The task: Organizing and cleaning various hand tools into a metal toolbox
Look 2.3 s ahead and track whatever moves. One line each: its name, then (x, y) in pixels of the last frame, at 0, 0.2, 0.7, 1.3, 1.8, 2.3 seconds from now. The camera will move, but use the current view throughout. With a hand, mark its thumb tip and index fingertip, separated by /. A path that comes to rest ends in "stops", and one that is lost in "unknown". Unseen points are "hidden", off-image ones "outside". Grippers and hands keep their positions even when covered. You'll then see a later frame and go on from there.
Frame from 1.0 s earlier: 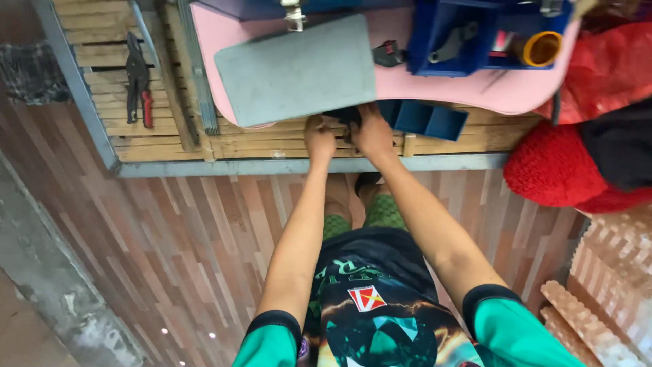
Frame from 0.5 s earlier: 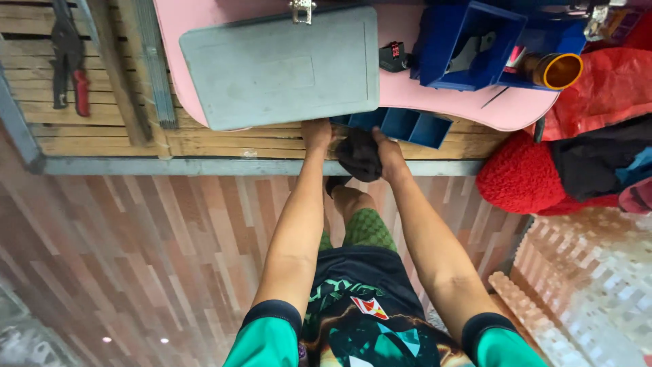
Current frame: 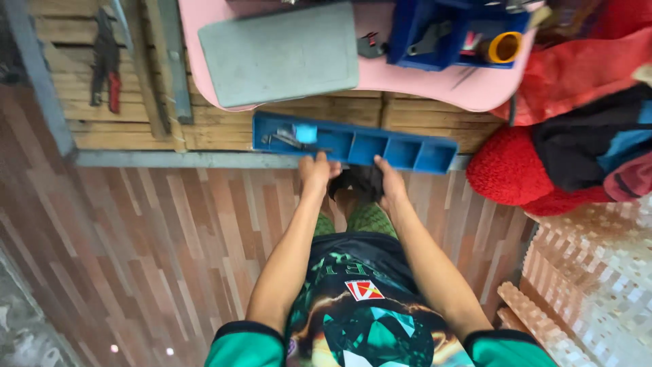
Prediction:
long blue compartment tray: (354, 144) (361, 154) (381, 123) (435, 132) (442, 136) (463, 130)
black cleaning cloth: (359, 182) (367, 194) (363, 167) (407, 162) (413, 163) (428, 158)
light blue tape roll: (305, 133) (304, 138) (328, 75) (387, 117) (380, 15) (410, 13)
left hand: (321, 149)/(327, 156) (322, 161)/(331, 171) (334, 123)/(340, 137) (369, 121)/(380, 94) (377, 27)/(365, 7) (371, 111)/(388, 89)
right hand: (377, 159)/(370, 161) (382, 174)/(376, 175) (394, 147)/(376, 141) (431, 145)/(420, 141) (436, 148)/(422, 142) (454, 143)/(437, 136)

